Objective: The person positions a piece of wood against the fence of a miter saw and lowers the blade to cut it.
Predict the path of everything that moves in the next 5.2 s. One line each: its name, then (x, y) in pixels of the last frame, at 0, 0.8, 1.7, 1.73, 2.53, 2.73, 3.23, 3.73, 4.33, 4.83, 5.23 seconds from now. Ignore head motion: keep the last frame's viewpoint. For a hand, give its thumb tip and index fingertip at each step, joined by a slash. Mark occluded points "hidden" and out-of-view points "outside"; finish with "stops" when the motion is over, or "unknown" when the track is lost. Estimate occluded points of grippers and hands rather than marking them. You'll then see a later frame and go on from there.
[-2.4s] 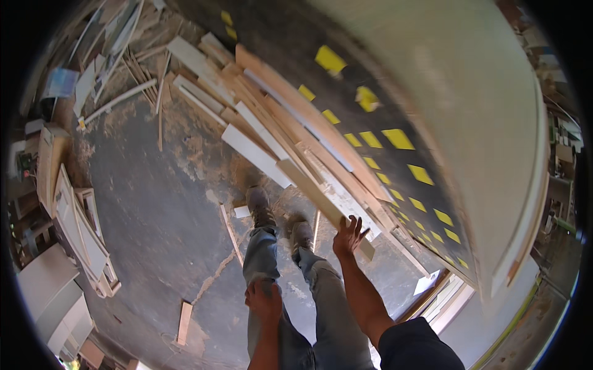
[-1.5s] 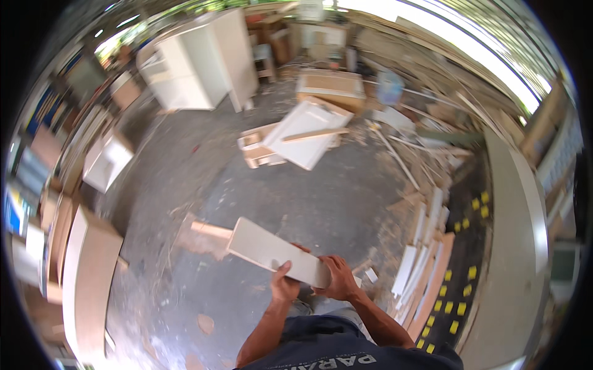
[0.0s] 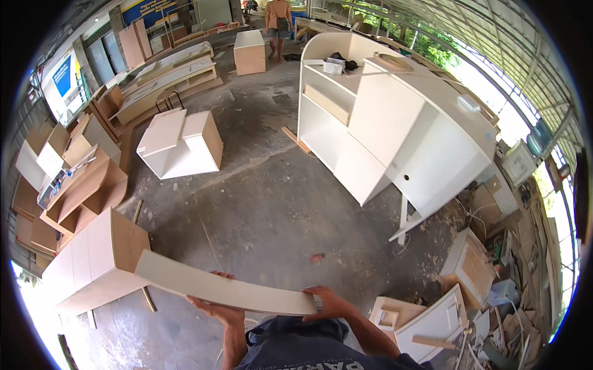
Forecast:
white wooden board: (225, 291) (229, 119) (272, 52) (272, 52) (295, 44) (301, 41) (300, 31) (297, 32) (304, 41) (313, 60) (319, 63)
left hand: (186, 299)/(207, 274) (204, 115)/(215, 109) (275, 46)/(277, 50) (276, 46)/(277, 50) (295, 39)/(296, 41) (301, 34)/(302, 36) (295, 30)/(294, 31) (292, 32)/(292, 32) (300, 40)/(300, 41) (310, 59)/(311, 60) (314, 63)/(315, 64)
right hand: (307, 322)/(304, 295) (268, 129)/(260, 115) (282, 66)/(289, 66) (282, 65)/(289, 65) (301, 46)/(308, 49) (308, 45)/(314, 47) (311, 36)/(315, 35) (298, 40)/(299, 43) (299, 36)/(297, 39) (316, 63)/(318, 64) (319, 67)/(323, 68)

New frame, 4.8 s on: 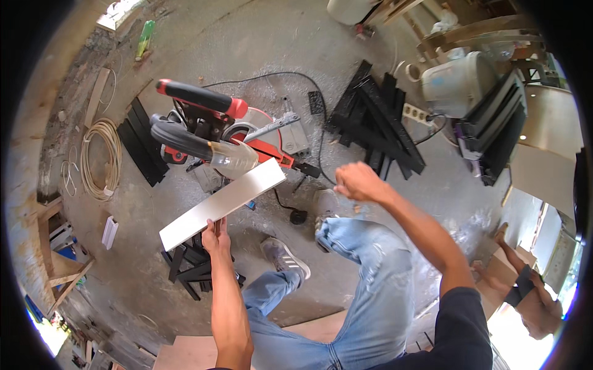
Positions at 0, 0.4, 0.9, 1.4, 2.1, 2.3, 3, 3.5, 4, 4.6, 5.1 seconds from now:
white wooden board: (222, 203) (240, 174) (248, 154) (242, 156) (247, 155) (247, 154) (264, 147) (264, 147) (264, 147) (257, 158) (257, 156)
black metal profile strip: (376, 142) (376, 142) (376, 142) (376, 142) (378, 144) (366, 147) (284, 177) (245, 174) (223, 163) (213, 164) (205, 173)
left hand: (208, 221)/(207, 214) (213, 194)/(209, 187) (214, 182)/(216, 182) (221, 179)/(220, 185) (224, 175)/(222, 176) (223, 178)/(219, 176) (222, 203)/(223, 196) (192, 219)/(192, 216) (215, 184)/(206, 171) (195, 185)/(192, 179) (200, 184)/(193, 176)
right hand: (336, 192)/(343, 182) (288, 170)/(288, 150) (290, 154)/(291, 143) (326, 143)/(329, 134) (386, 157)/(392, 143) (385, 165)/(391, 150) (305, 180)/(295, 162) (253, 180)/(244, 167) (227, 172)/(224, 167) (270, 156)/(271, 146) (270, 159)/(269, 146)

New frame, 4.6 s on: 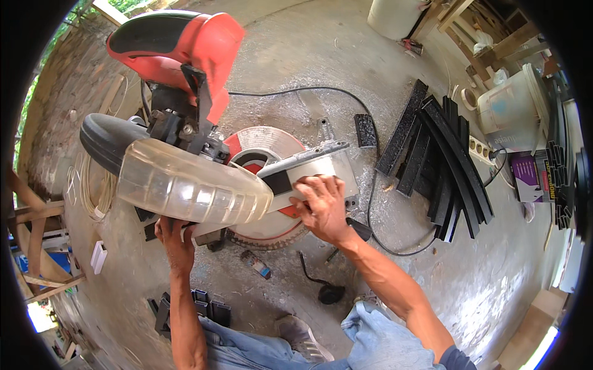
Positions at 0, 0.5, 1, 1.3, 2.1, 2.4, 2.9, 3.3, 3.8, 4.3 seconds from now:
white wooden board: (276, 203) (276, 199) (273, 199) (280, 194) (264, 209) (264, 209) (264, 209) (264, 209) (264, 209) (267, 205)
black metal profile strip: (218, 205) (205, 215) (208, 213) (264, 193) (206, 211) (208, 210) (209, 211) (208, 211) (210, 210) (240, 196)
red and black miter saw: (183, 131) (183, 131) (183, 131) (183, 131) (183, 131) (183, 131) (183, 142) (182, 136) (188, 136) (180, 144)
left hand: (188, 229)/(184, 221) (194, 229)/(183, 216) (233, 215)/(227, 202) (227, 225)/(225, 213) (239, 208)/(233, 194) (240, 208)/(232, 194) (240, 207)/(231, 199) (240, 206)/(229, 190) (241, 208)/(228, 188) (249, 225)/(227, 202)
right hand: (297, 201)/(299, 186) (296, 206)/(296, 186) (322, 200)/(323, 174) (324, 202)/(326, 177) (333, 181)/(334, 163) (289, 53)/(283, 43) (120, 52)/(122, 49) (134, 51)/(134, 55) (121, 55)/(138, 54) (353, 183)/(338, 167)

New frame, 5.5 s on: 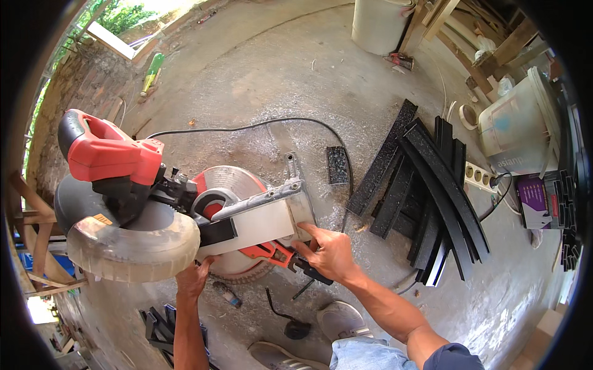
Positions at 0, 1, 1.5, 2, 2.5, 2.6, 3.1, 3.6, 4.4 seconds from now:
white wooden board: (227, 245) (259, 227) (260, 223) (238, 232) stops
black metal profile strip: (211, 233) (216, 240) (215, 239) (194, 243) (188, 242) (184, 242) (179, 243) stops
left hand: (215, 259)/(196, 240) (224, 254)/(213, 233) (222, 254)/(214, 230) (225, 254)/(217, 231) (212, 245)/(205, 230) (209, 245)/(204, 231) (202, 247)/(198, 232) stops
right hand: (294, 248)/(300, 227) (289, 235)/(308, 202) (290, 232)/(307, 203) (293, 229)/(309, 203) (295, 228)/(312, 202) unknown

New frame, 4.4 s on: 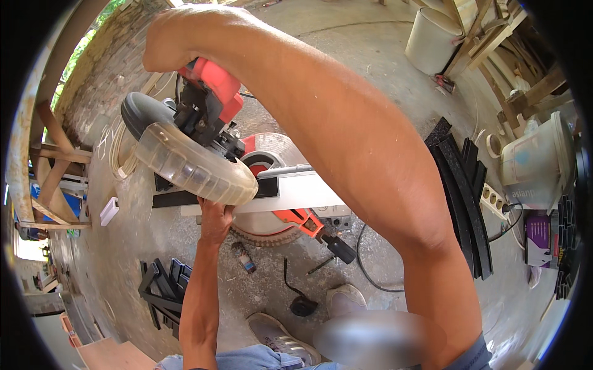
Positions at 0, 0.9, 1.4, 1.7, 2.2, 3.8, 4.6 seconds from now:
red and black miter saw: (196, 125) (246, 153) (284, 135) (292, 128) (236, 157) (219, 152) (224, 163)
left hand: (235, 203)/(235, 187) (241, 201)/(240, 185) (253, 192)/(248, 186) (249, 191)/(244, 182) unknown
right hand: (159, 59)/(170, 57) (295, 128)/(293, 96) (352, 105)/(355, 70) (361, 103)/(368, 67) (282, 147)/(276, 104) (198, 90)/(190, 102) (277, 155)/(262, 92)

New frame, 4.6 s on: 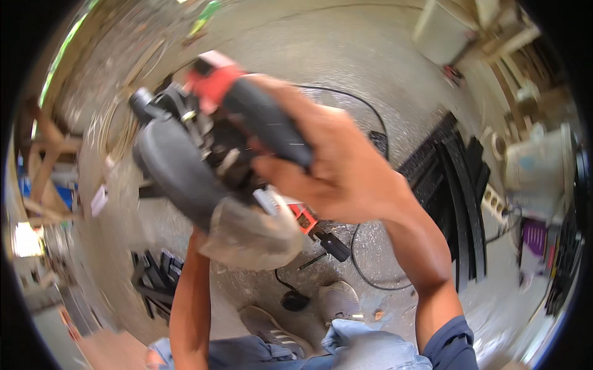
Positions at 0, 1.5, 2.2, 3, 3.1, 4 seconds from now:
red and black miter saw: (208, 162) (287, 108) (238, 147) (221, 180) (229, 187) (226, 194)
right hand: (270, 163)/(253, 82) (381, 107)/(347, 56) (273, 115)/(290, 102) (241, 134)/(258, 125) (250, 149)/(247, 129) (247, 145)/(235, 117)

